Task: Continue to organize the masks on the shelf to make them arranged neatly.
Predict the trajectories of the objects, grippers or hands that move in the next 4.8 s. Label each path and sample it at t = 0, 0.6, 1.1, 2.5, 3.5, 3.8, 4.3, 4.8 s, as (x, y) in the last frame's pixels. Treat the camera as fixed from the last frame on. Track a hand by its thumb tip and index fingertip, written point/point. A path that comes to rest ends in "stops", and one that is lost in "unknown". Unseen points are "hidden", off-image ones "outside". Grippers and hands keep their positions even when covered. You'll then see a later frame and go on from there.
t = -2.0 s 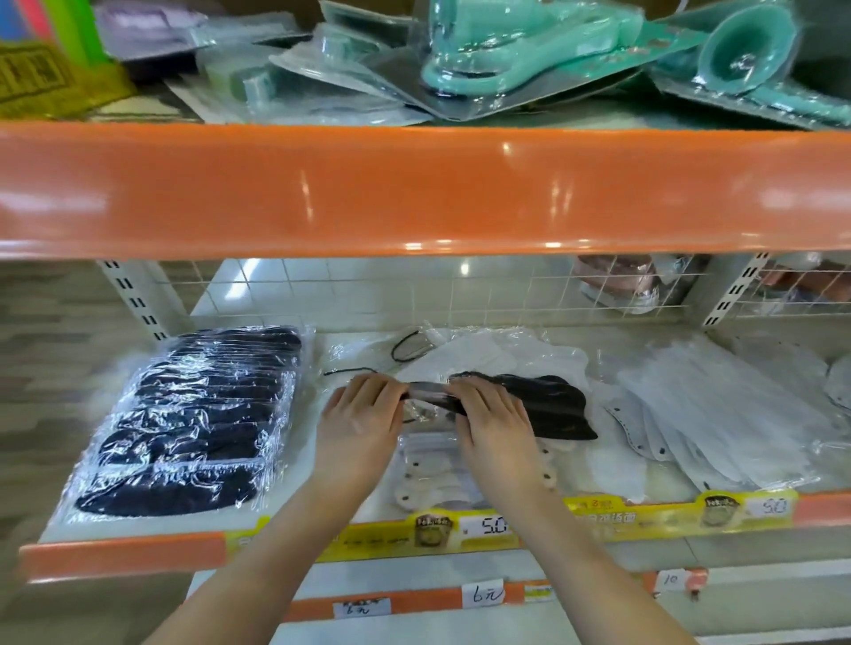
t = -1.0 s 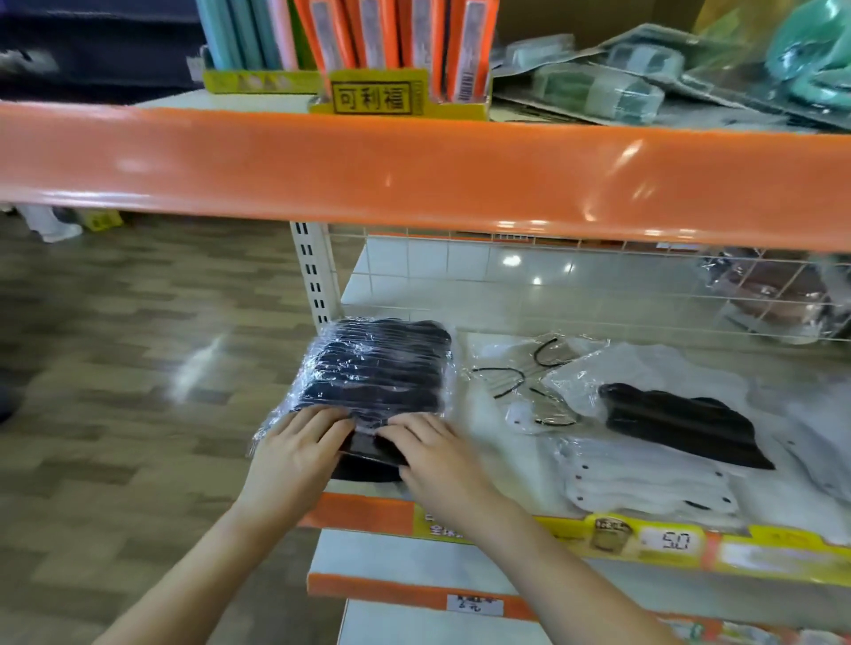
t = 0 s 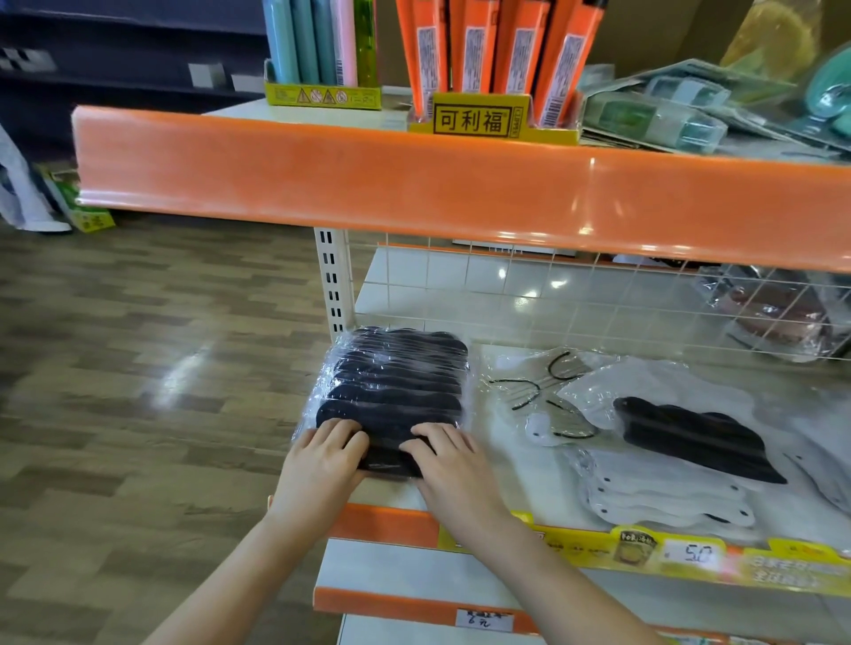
black mask in clear wrapper: (384, 446) (382, 450) (394, 442) (343, 425) stops
black mask in clear wrapper: (701, 450) (701, 450) (701, 450) (666, 447) (664, 450) (662, 452) (629, 428) (514, 413)
left hand: (350, 481)/(353, 458) (389, 458)/(367, 453) (396, 456)/(381, 442) (664, 477)/(661, 454) (668, 447)/(653, 447) (649, 457)/(652, 447) (629, 420)/(622, 418) (493, 412)/(498, 395)
right hand: (419, 486)/(403, 452) (393, 477)/(399, 455) (429, 455)/(415, 438) (680, 469)/(684, 444) (710, 451)/(693, 452) (713, 457)/(696, 452) (671, 455)/(660, 428) (585, 445)/(542, 426)

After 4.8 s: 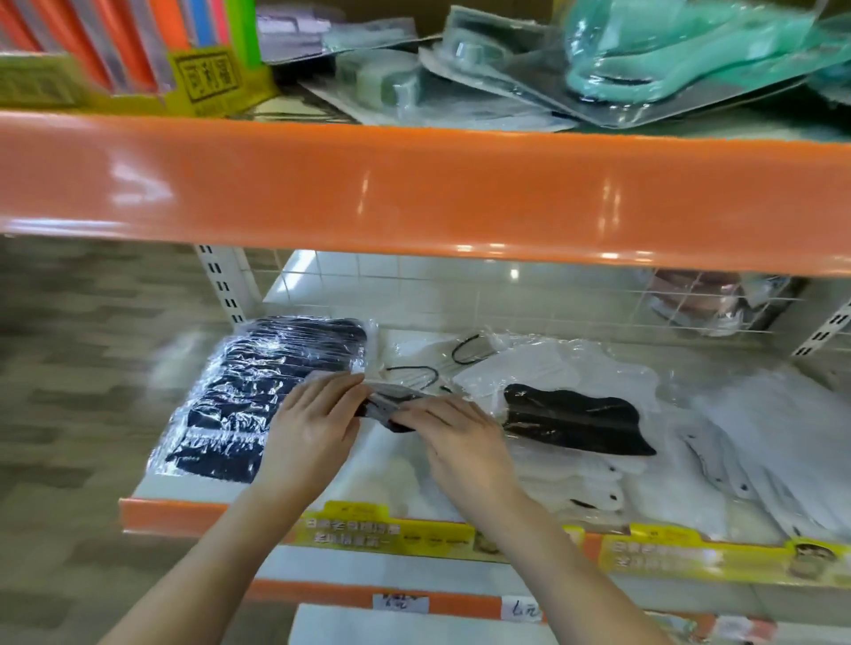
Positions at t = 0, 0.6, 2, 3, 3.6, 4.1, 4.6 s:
black mask in clear wrapper: (383, 403) (249, 444) (262, 450) (267, 417) stops
left hand: (348, 404)/(362, 385) (203, 442)/(239, 425) (258, 465)/(257, 464) (505, 446)/(516, 438) (555, 452)/(540, 437) (551, 439)/(539, 443) (547, 436)/(539, 436)
right hand: (436, 435)/(397, 418) (305, 463)/(273, 450) (268, 476)/(274, 470) (539, 453)/(528, 435) (571, 458)/(580, 433) (593, 450)/(585, 444) (606, 451)/(592, 438)

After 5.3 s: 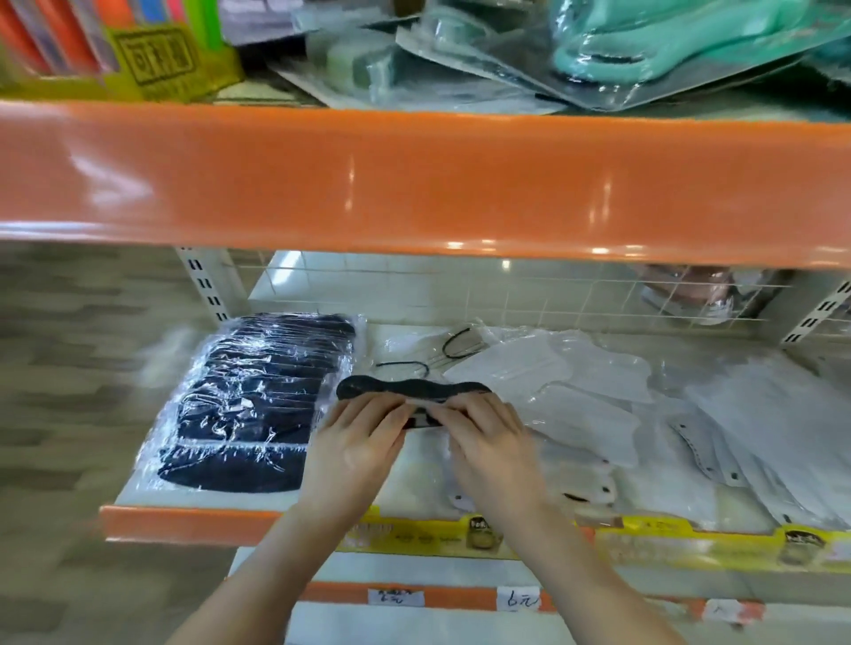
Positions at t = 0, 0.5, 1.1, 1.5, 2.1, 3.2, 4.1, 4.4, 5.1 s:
black mask in clear wrapper: (415, 396) (281, 433) (265, 456) (264, 453) (275, 454) (241, 423) stops
white mask in clear wrapper: (515, 452) (515, 452) (515, 452) (515, 452) (515, 452) (531, 448) (553, 440) (550, 425) (573, 444)
left hand: (395, 414)/(404, 405) (252, 446)/(260, 432) (204, 477)/(223, 470) (205, 468)/(217, 470) (238, 472)/(238, 462) (518, 476)/(505, 465) (498, 419)/(501, 416) (484, 420)/(487, 407) (558, 448)/(549, 443)
right hand: (466, 431)/(432, 403) (321, 468)/(282, 437) (260, 483)/(256, 470) (253, 488)/(257, 467) (253, 500)/(258, 487) (542, 489)/(539, 449) (596, 460)/(583, 453) (604, 435)/(601, 437) (574, 454)/(559, 443)

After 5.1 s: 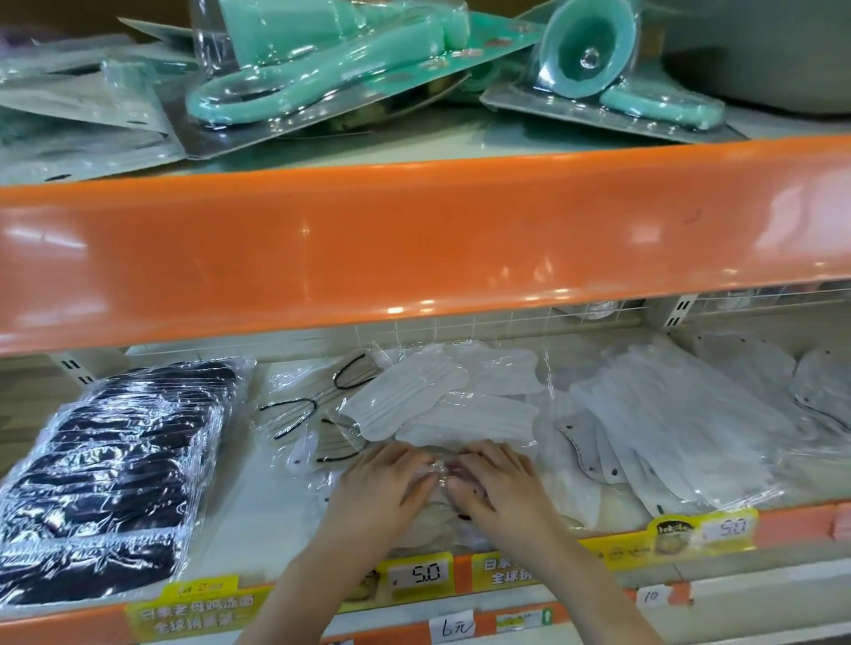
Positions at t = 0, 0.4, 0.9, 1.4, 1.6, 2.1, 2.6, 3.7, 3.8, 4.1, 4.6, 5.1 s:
black mask in clear wrapper: hidden hidden hidden hidden hidden hidden hidden (519, 440) (507, 441) (486, 434) (480, 442) (460, 437)
white mask in clear wrapper: (440, 471) (534, 452) (603, 453) (599, 424) (607, 415) (600, 428) (608, 431) (609, 512) (609, 512) (609, 512) hidden hidden
bunch of wrapped white masks: (681, 419) (681, 419) (679, 405) (694, 402) (695, 399) (686, 398) (675, 395) (662, 407) stops
left hand: (430, 476)/(428, 470) (510, 464)/(517, 459) (590, 493)/(584, 471) (605, 469)/(569, 442) (608, 442)/(584, 403) (663, 436)/(614, 396) (628, 440)/(632, 451) (479, 503)/(501, 484) (492, 506)/(490, 488) (464, 486)/(456, 485) (481, 524)/(472, 488) (426, 465)/(437, 454)
right hand: (447, 480)/(445, 466) (540, 461)/(530, 448) (619, 487)/(636, 448) (661, 445)/(650, 427) (669, 437)/(656, 421) (664, 434)/(651, 427) (646, 437)/(647, 429) (600, 452)/(582, 423) (563, 472)/(545, 422) (533, 483)/(517, 465) (530, 488)/(528, 482) (503, 467)/(491, 453)

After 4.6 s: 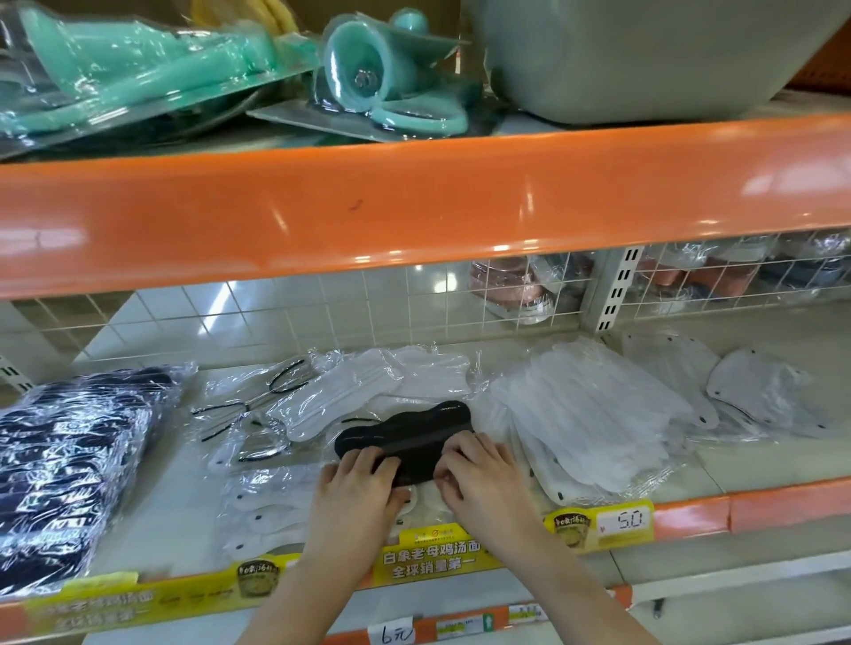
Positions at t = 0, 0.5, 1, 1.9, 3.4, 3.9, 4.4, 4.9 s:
black mask in clear wrapper: (404, 442) (381, 436) (264, 450) (26, 521) (13, 514) stops
white mask in clear wrapper: hidden hidden hidden (339, 483) (339, 483) (339, 483) (385, 489) (386, 465)
left hand: (396, 521)/(388, 486) (340, 462)/(348, 452) (210, 461)/(226, 449) outside (77, 558)/(96, 544) (288, 517)/(297, 511) (381, 522)/(373, 462) (362, 446)/(357, 450)
right hand: (443, 485)/(439, 478) (416, 464)/(402, 450) (303, 484)/(267, 452) (52, 563)/(24, 538) (140, 549)/(150, 539) (349, 523)/(364, 490) (387, 505)/(397, 463) (404, 468)/(406, 454)

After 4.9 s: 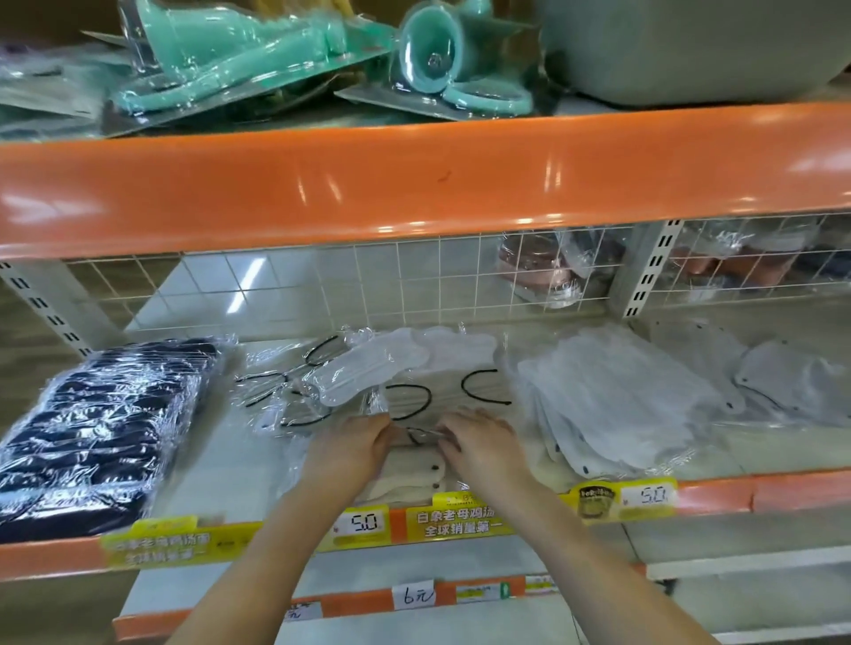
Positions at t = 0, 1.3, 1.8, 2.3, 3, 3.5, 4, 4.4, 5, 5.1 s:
bunch of wrapped white masks: (618, 392) (618, 392) (618, 392) (618, 392) (618, 392) (618, 392) (618, 392) (623, 380) (631, 368) (639, 369)
white mask in clear wrapper: (416, 436) (382, 430) (368, 408) (386, 410) (390, 432) stops
wrapped white mask with black loops: (445, 394) (445, 394) (445, 394) (445, 394) (406, 378) (398, 385) (494, 394) (516, 392) (533, 383) (534, 386)
left hand: (396, 416)/(390, 420) (369, 438)/(372, 414) (350, 403)/(327, 422) (363, 384)/(361, 401) (360, 381)/(350, 365) (355, 358)/(346, 367) (487, 365)/(484, 366) (562, 379)/(565, 357) (568, 385)/(553, 359) (569, 386)/(552, 363)
right hand: (435, 439)/(436, 426) (385, 439)/(402, 425) (407, 386)/(416, 403) (414, 387)/(416, 384) (455, 383)/(449, 376) (427, 378)/(445, 386) (508, 383)/(496, 373) (575, 425)/(607, 357) (642, 367)/(652, 363) (652, 360)/(662, 362)

